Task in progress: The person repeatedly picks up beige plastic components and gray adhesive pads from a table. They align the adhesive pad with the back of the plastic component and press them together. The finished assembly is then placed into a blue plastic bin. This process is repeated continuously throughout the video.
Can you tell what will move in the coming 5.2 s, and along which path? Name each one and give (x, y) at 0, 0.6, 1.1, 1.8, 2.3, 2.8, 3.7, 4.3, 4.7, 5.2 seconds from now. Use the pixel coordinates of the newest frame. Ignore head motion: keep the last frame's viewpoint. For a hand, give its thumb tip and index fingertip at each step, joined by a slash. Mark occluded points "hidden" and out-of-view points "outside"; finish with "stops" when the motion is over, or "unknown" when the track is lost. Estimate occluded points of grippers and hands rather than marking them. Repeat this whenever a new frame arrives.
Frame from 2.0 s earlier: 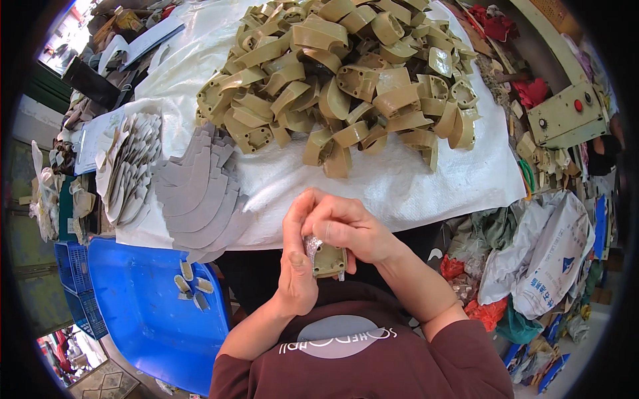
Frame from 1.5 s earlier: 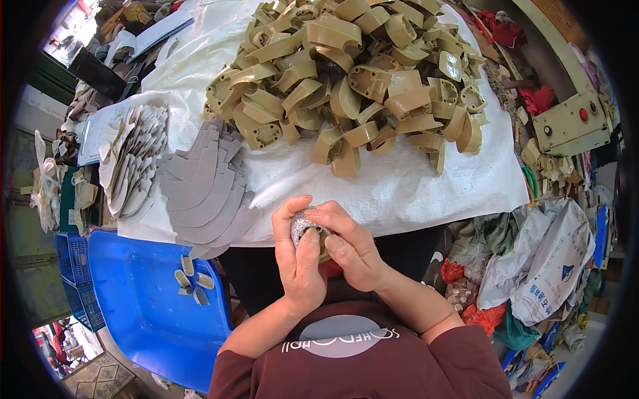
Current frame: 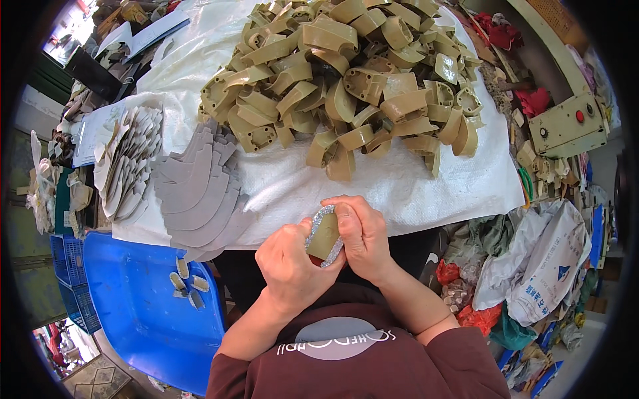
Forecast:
beige plastic heel wrapped in silver fabric: (323, 236) (199, 265) hidden hidden (193, 270) stops
gray curved adhesive pad: hidden hidden hidden (241, 143) (266, 205) (288, 169) (322, 199) (323, 199) (299, 210) (294, 223)
beige plastic heel: (355, 137) (355, 137) (355, 137) hidden hidden (381, 169) (422, 176) (414, 179) (417, 215) (335, 244)
left hand: (336, 239)/(309, 226) (220, 264)/(188, 257) (197, 246)/(170, 221) (196, 220)/(169, 182) (242, 214)/(275, 183) (289, 178)/(313, 143) (317, 203)/(346, 181) (310, 199)/(339, 178) (285, 217)/(309, 194) (299, 237)/(325, 207)
right hand: (337, 212)/(322, 204) (274, 221)/(262, 198) (207, 191)/(203, 188) (276, 173)/(278, 166) (355, 165)/(350, 144) (382, 191)/(388, 185) (414, 187)/(409, 166) (418, 194)/(413, 172) (410, 221)/(431, 192) (339, 236)/(350, 232)

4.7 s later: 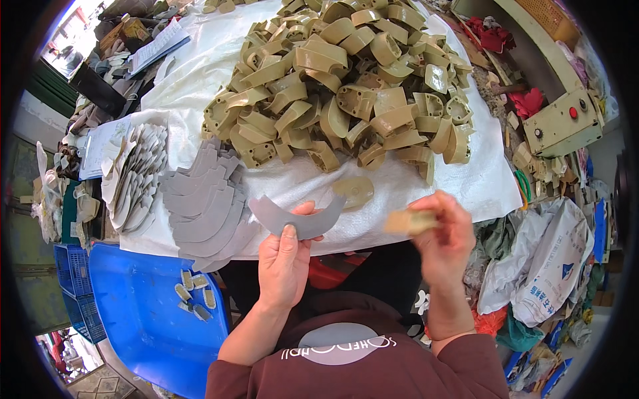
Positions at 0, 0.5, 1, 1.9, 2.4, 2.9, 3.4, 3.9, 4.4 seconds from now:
gray curved adhesive pad: (300, 221) (295, 233) (298, 227) (302, 213) (304, 205) (334, 237) (328, 235) (343, 248) (339, 235)
beige plastic heel: (410, 221) (333, 251) (328, 236) (335, 249) (294, 231) (324, 253) (320, 239) (333, 247) (332, 240)
left hand: (286, 228)/(308, 206) (300, 246)/(323, 218) (286, 240)/(296, 218) (326, 244)/(319, 241) (300, 246)/(294, 245) (321, 271)/(320, 269) (321, 256)/(318, 252) (327, 259)/(322, 257) (333, 249)/(325, 241)
right hand: (406, 228)/(424, 199) (337, 244)/(346, 240) (337, 237)/(337, 235) (333, 265)/(328, 242) (327, 276)/(330, 239) (365, 231)/(345, 228) (351, 246)/(328, 230) (337, 239)/(327, 214) (331, 245)/(335, 234)

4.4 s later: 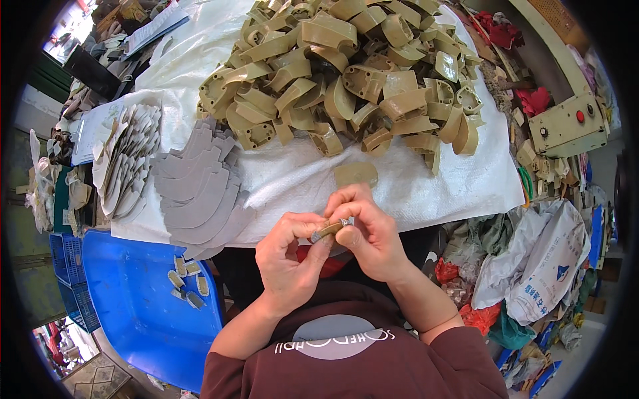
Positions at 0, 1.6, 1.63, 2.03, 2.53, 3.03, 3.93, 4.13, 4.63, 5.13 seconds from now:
gray curved adhesive pad: (337, 223) (307, 215) (306, 215) (296, 219) (322, 222) (330, 217) (190, 263) (189, 267) (186, 272) (180, 281)
beige plastic heel: (330, 229) (316, 235) (316, 236) (312, 228) (324, 237) (330, 239) (183, 273) (183, 271) (182, 276) (180, 283)
gray curved adhesive pad: hidden hidden hidden hidden hidden hidden hidden hidden (198, 218) (268, 229)
left hand: (331, 238)/(323, 230) (295, 224)/(285, 187) (296, 224)/(286, 187) (279, 245)/(280, 180) (321, 255)/(315, 214) (335, 246)/(314, 223) (203, 268)/(172, 261) (183, 279)/(161, 273) (191, 245)/(168, 228) (262, 235)/(283, 211)
right hand: (329, 234)/(333, 222) (327, 241)/(306, 208) (330, 240)/(307, 208) (328, 231)/(322, 191) (345, 211)/(331, 213) (349, 211)/(330, 212) (277, 221)/(266, 202) (247, 214)/(235, 204) (225, 208)/(223, 208) (324, 223)/(314, 215)

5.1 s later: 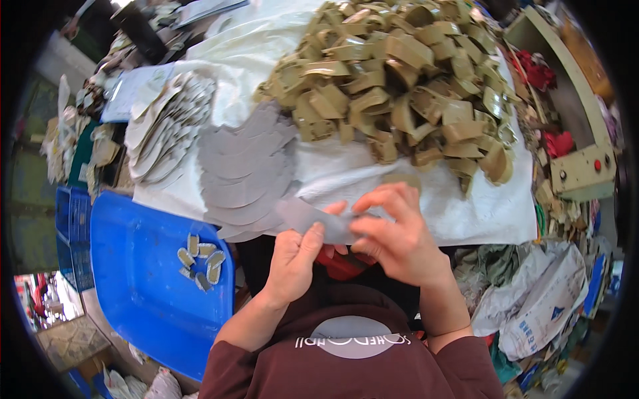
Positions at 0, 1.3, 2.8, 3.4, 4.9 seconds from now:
gray curved adhesive pad: (319, 221) (343, 224) (377, 202) (372, 234) (391, 258)
beige plastic heel: (401, 182) (379, 236) (366, 231) (365, 242) (382, 252)
left hand: (315, 226)/(335, 206) (346, 226)/(366, 209) (356, 241)/(353, 239) (364, 257)/(355, 256) (370, 255)/(370, 257)
right hand: (373, 225)/(369, 215) (376, 231)/(392, 225) (365, 254)/(375, 229) (408, 228)/(391, 206) (380, 242)/(373, 207)

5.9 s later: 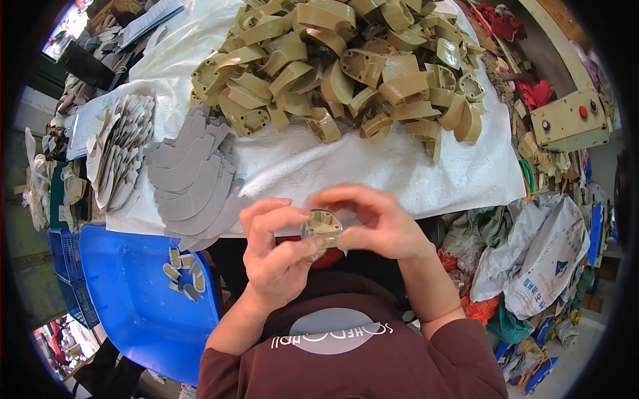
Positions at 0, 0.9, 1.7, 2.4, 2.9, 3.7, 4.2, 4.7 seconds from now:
gray curved adhesive pad: (309, 231) (313, 243) (317, 214) (328, 215) (333, 209) (276, 226) hidden hidden
beige plastic heel: (323, 228) (328, 254) (317, 217) (327, 232) (328, 232) (275, 243) hidden hidden
left hand: (325, 247)/(320, 243) (301, 244)/(315, 187) (334, 245)/(281, 177) (316, 248)/(319, 210) (335, 240)/(310, 219) (272, 249)/(232, 235) (174, 273)/(155, 273) (174, 210)/(160, 181)
right hand: (339, 242)/(322, 200) (315, 227)/(312, 229) (315, 233)/(317, 187) (342, 202)/(334, 214) (352, 197)/(323, 203) (316, 334)/(289, 322) (201, 272)/(177, 260) (228, 189)/(223, 192)

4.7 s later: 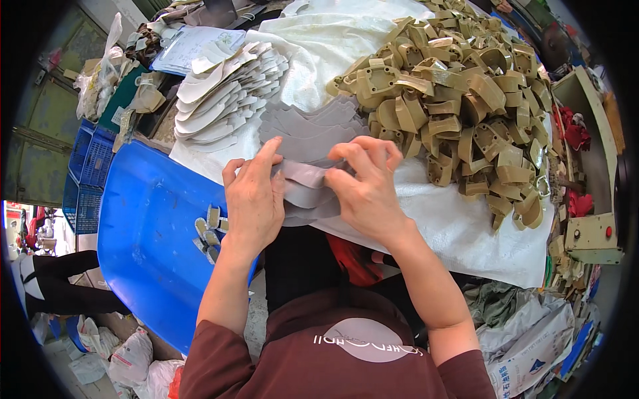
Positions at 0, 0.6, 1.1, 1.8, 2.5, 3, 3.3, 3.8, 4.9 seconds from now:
gray curved adhesive pad: (303, 175) (302, 155) (409, 156) (368, 210) (376, 212) (398, 224) (394, 227) (397, 221) hidden
beige plastic heel: (439, 170) (439, 170) (439, 170) (435, 204) (453, 249) (429, 252) (426, 248) (417, 236) (406, 254)
left hand: (275, 176)/(277, 142) (288, 209)/(297, 190) (321, 222)/(319, 182) (356, 203)/(379, 195) (366, 212)/(389, 204) (395, 231)/(417, 219) (393, 233)/(412, 222) (375, 225)/(384, 215) (403, 249)/(399, 244)
right hand: (342, 183)/(339, 184) (340, 180)/(337, 175) (417, 203)/(427, 195) (431, 220)/(442, 191) (441, 252)/(463, 234) (426, 245)/(448, 245) (422, 242)/(444, 240) (418, 246)/(428, 238) (401, 266)/(405, 247)

